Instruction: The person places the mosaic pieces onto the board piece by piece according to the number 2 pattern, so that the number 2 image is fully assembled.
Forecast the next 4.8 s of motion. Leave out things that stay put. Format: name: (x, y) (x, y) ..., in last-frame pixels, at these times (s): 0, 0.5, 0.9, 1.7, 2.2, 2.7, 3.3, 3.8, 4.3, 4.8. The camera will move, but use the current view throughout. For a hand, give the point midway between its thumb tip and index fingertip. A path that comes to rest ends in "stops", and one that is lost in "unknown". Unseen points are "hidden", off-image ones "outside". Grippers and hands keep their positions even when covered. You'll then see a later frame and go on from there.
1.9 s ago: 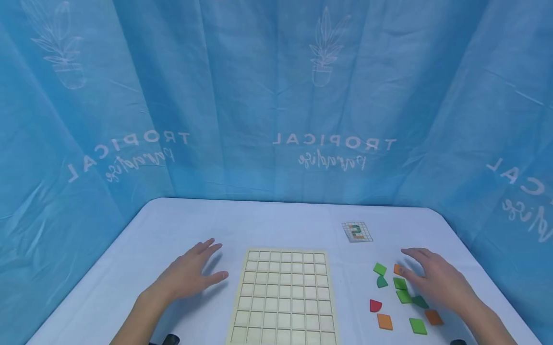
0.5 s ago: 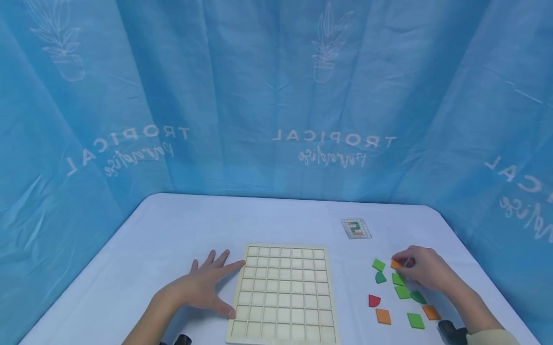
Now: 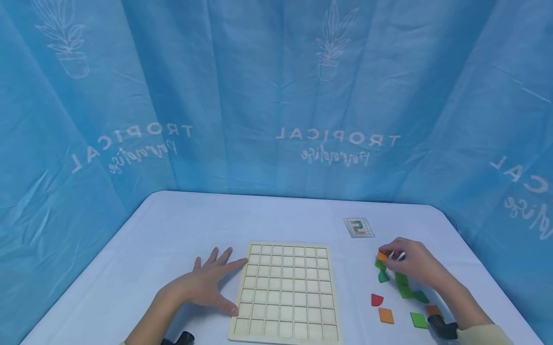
orange square tile: (382, 256) (373, 254) (362, 250) (340, 251) (321, 251) (309, 252) (295, 254) (287, 257) (279, 258) (276, 259)
right hand: (373, 255) (363, 252) (353, 248) (333, 250) (315, 249) (301, 252) (287, 254) (280, 256) (271, 257) (270, 260)

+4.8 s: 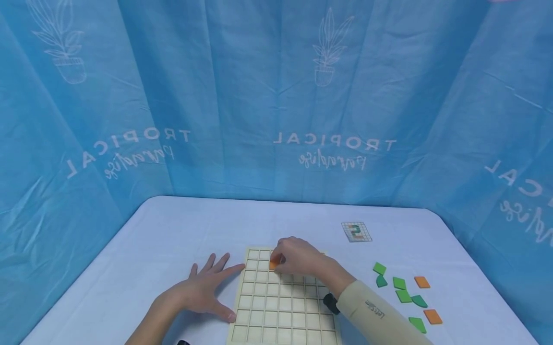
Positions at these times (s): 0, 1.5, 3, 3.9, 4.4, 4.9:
light green square tile: (379, 268) (379, 268) (379, 268) (380, 267) (373, 265) (356, 257)
right hand: (267, 265) (303, 260) (366, 263) (367, 268) (359, 265) (342, 259)

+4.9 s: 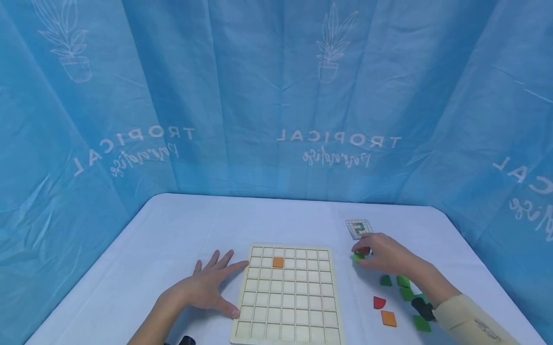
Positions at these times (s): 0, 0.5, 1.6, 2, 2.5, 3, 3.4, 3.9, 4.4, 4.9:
light green square tile: (359, 255) (333, 249) (300, 251) (292, 257) (289, 259) stops
right hand: (345, 258) (322, 250) (289, 255) (282, 260) (280, 262) (279, 263) (278, 264) (279, 264) (280, 260) (292, 255)

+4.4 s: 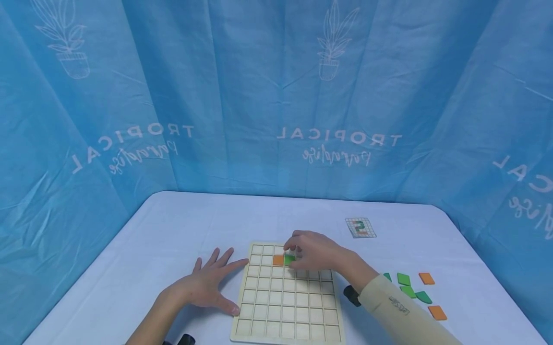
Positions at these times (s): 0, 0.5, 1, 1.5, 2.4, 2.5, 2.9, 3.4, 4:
right hand: (280, 258) (292, 254) (312, 250) (345, 252) (377, 277) (380, 276) (378, 274) (374, 275) (373, 275)

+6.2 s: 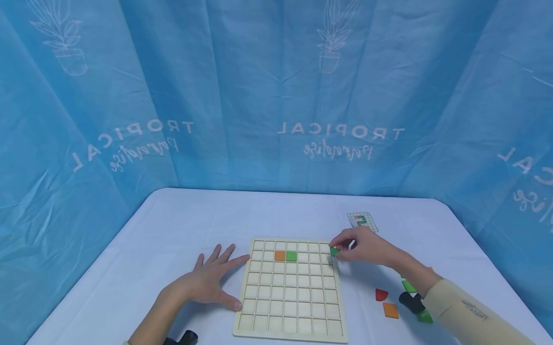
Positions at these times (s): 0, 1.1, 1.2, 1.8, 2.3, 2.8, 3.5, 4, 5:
dark green quarter-circle tile: (334, 251) (305, 255) stops
right hand: (326, 251) (297, 255) (297, 257) (294, 257) (294, 257) (296, 255) (319, 252) (347, 254) (390, 258)

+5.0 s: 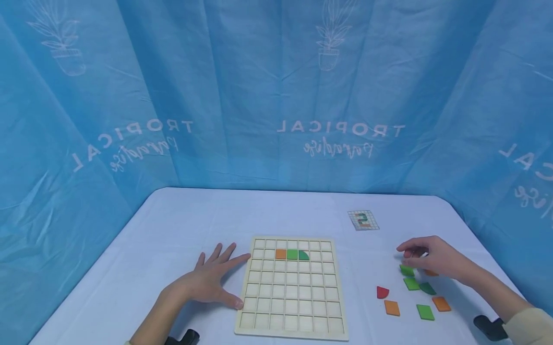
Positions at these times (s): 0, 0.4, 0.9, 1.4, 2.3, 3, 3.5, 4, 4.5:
light green square tile: (407, 271) (407, 271) (407, 271) (407, 271) (405, 268) (402, 266) (400, 265) (400, 266) (396, 266)
right hand: (391, 255) (406, 257) (411, 260) (404, 265) (396, 267) (391, 265) (389, 265) (388, 267) (384, 266)

